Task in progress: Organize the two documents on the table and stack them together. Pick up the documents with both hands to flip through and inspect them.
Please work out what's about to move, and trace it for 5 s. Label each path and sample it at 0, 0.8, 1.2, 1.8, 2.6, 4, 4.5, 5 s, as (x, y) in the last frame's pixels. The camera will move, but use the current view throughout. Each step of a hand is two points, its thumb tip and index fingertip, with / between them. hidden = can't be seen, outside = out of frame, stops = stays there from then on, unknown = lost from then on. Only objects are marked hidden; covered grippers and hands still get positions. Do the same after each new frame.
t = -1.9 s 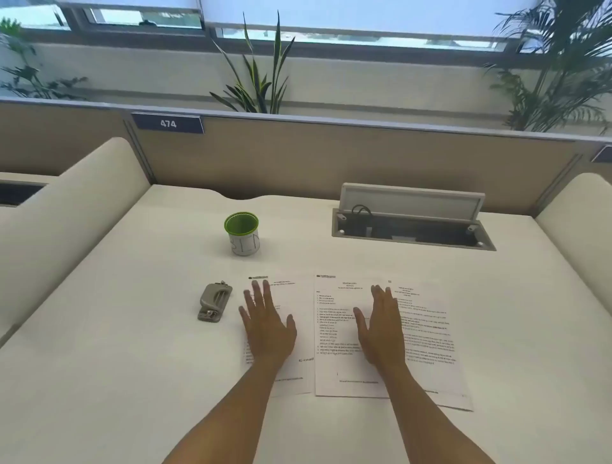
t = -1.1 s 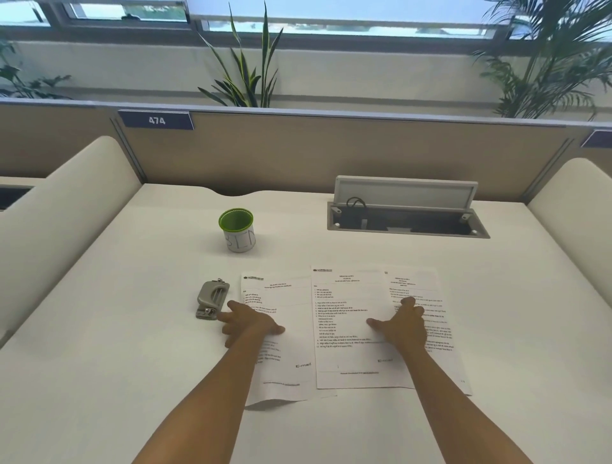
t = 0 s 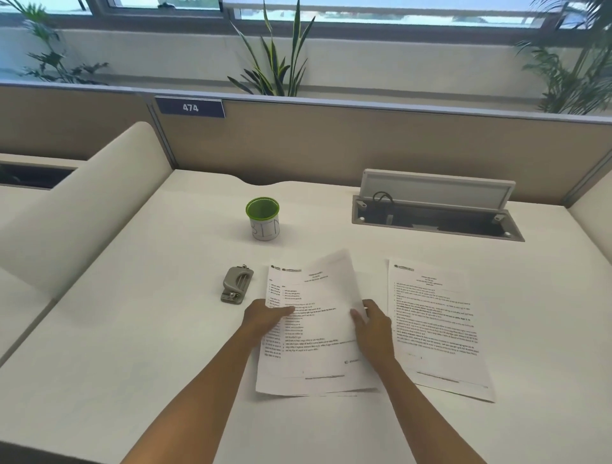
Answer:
printed paper sheet: (271, 340) (264, 350) (266, 344) (272, 356) hidden hidden hidden hidden
printed document with dense text: (435, 323) (435, 328) (436, 325) (431, 308) (349, 328) (394, 282) stops
left hand: (293, 309)/(286, 307) (281, 324)/(286, 314) (280, 325)/(287, 315) (288, 316)/(295, 308) (321, 312)/(320, 305) (366, 256)/(359, 243) (360, 241)/(357, 234) (360, 245)/(357, 236)
right hand: (351, 310)/(354, 308) (434, 334)/(491, 335) (435, 338)/(488, 344) (445, 327)/(450, 317) (372, 327)/(383, 311) (400, 260)/(411, 247) (406, 250)/(414, 244) (428, 239)/(419, 234)

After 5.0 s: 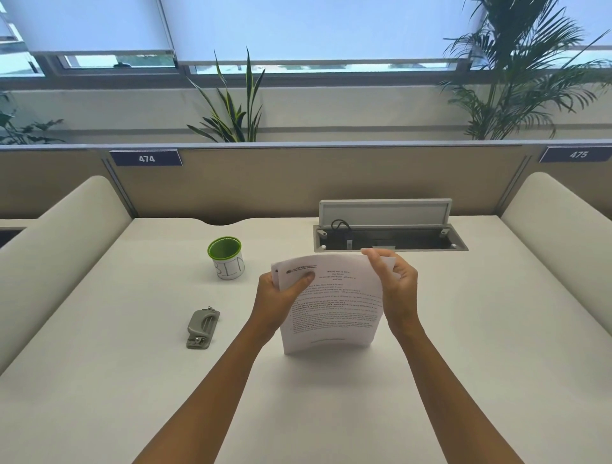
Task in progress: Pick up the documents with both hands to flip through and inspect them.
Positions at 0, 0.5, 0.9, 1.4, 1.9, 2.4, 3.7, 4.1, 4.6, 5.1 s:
printed document with dense text: (332, 302) (332, 300) (330, 303) (305, 284) (305, 287) (333, 302) (325, 311) (328, 319) (321, 321) (333, 304)
left hand: (312, 273)/(309, 265) (315, 279)/(310, 271) (314, 295)/(310, 285) (292, 291)/(288, 286) (296, 293)/(287, 281) (269, 301)/(269, 294) (284, 307)/(284, 300) (286, 320)/(285, 310) (283, 322)/(284, 316) (308, 324)/(303, 316)
right hand: (367, 260)/(363, 256) (344, 289)/(353, 275) (341, 308)/(346, 295) (355, 313)/(357, 310) (338, 313)/(341, 301) (370, 313)/(370, 307) (364, 316)/(366, 312) (365, 326)/(365, 322) (377, 322)/(378, 315) (349, 314)/(350, 302)

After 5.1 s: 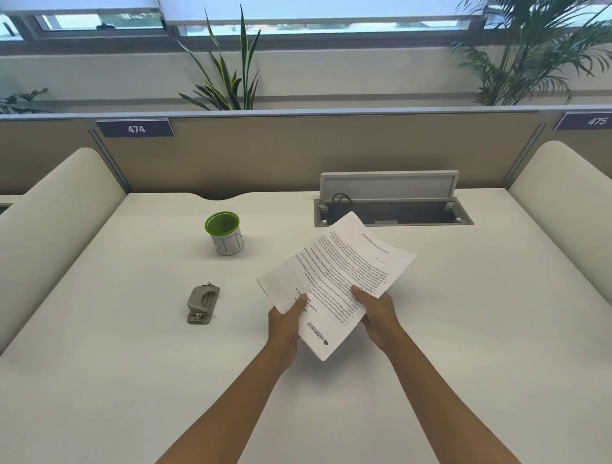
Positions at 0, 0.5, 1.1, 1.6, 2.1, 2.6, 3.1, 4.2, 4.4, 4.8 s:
printed document with dense text: (335, 279) (338, 289) (333, 262) (329, 277) (304, 248) (327, 260) (329, 295) (331, 287) stops
left hand: (309, 299)/(304, 291) (298, 276)/(308, 282) (315, 270)/(312, 261) (314, 285)/(312, 274) (303, 268)/(295, 258) (308, 277)/(301, 262) (273, 276)/(280, 277) (289, 295)/(284, 279) (290, 301)/(287, 284) (289, 290)/(289, 286)
right hand: (351, 289)/(351, 278) (355, 290)/(351, 280) (354, 268)/(350, 268) (349, 286)/(346, 284) (364, 284)/(366, 277) (363, 283)/(366, 274) (368, 291)/(365, 287) (370, 287)/(369, 282) (369, 294)/(368, 288) (374, 290)/(371, 286)

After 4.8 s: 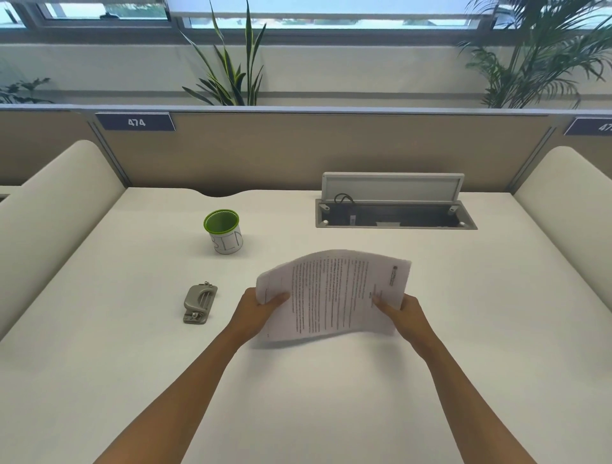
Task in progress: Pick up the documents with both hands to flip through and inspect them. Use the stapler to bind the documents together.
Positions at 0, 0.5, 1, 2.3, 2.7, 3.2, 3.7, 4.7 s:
printed document with dense text: (332, 295) (326, 268) (329, 278) (260, 315) (247, 314) (243, 314) stops
left hand: (287, 293)/(287, 289) (295, 289)/(285, 286) (305, 302)/(297, 300) (188, 289)/(190, 301) (189, 296)/(192, 302) stops
right hand: (374, 296)/(371, 291) (368, 286)/(362, 282) (349, 287)/(347, 280) (280, 307)/(278, 303) (267, 302)/(269, 302) (265, 303)/(264, 301) (263, 299)/(261, 297) (264, 297)/(264, 295)

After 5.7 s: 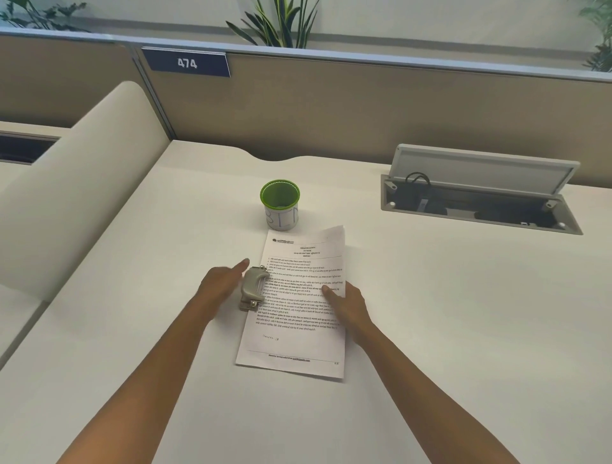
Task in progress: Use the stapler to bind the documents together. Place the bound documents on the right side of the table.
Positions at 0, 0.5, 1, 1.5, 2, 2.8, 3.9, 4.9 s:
printed document with dense text: (298, 298) (301, 298) (298, 299) (296, 299) (296, 298) (301, 301) (391, 298) (406, 283)
left hand: (249, 259)/(245, 273) (275, 260)/(261, 242) (264, 260)/(253, 245) (267, 263)/(256, 241) (262, 268)/(258, 244) (270, 263)/(264, 242) (370, 278)/(369, 271) (380, 298)/(378, 281)
right hand: (324, 286)/(322, 282) (323, 289)/(321, 284) (323, 288)/(321, 284) (322, 289)/(321, 286) (322, 289)/(321, 287) (327, 291)/(326, 287) (415, 290)/(408, 284) (424, 300)/(414, 295)

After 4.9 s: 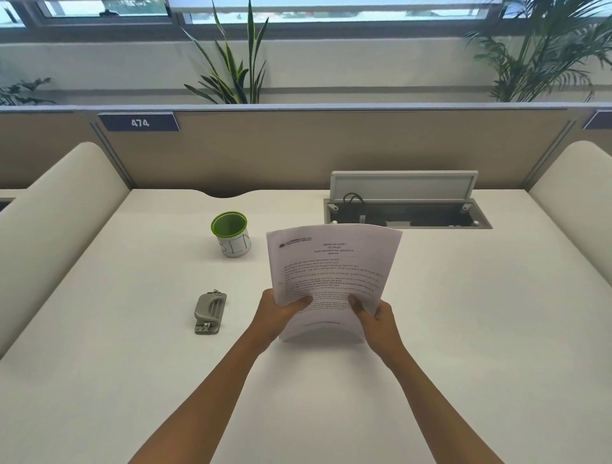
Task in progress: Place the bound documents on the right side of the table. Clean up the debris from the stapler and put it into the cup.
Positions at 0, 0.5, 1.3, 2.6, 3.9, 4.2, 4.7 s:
printed document with dense text: (330, 280) (343, 287) (406, 289) (471, 281) (487, 275) stops
left hand: (312, 298)/(309, 284) (327, 293)/(328, 285) (374, 296)/(360, 267) (434, 306)/(415, 264) (423, 312)/(407, 274) (389, 307)/(377, 278) (251, 303)/(256, 293)
right hand: (352, 295)/(346, 293) (374, 292)/(366, 293) (447, 292)/(442, 288) (442, 279)/(459, 267) (451, 278)/(464, 268) (417, 286)/(426, 274) (322, 313)/(327, 293)

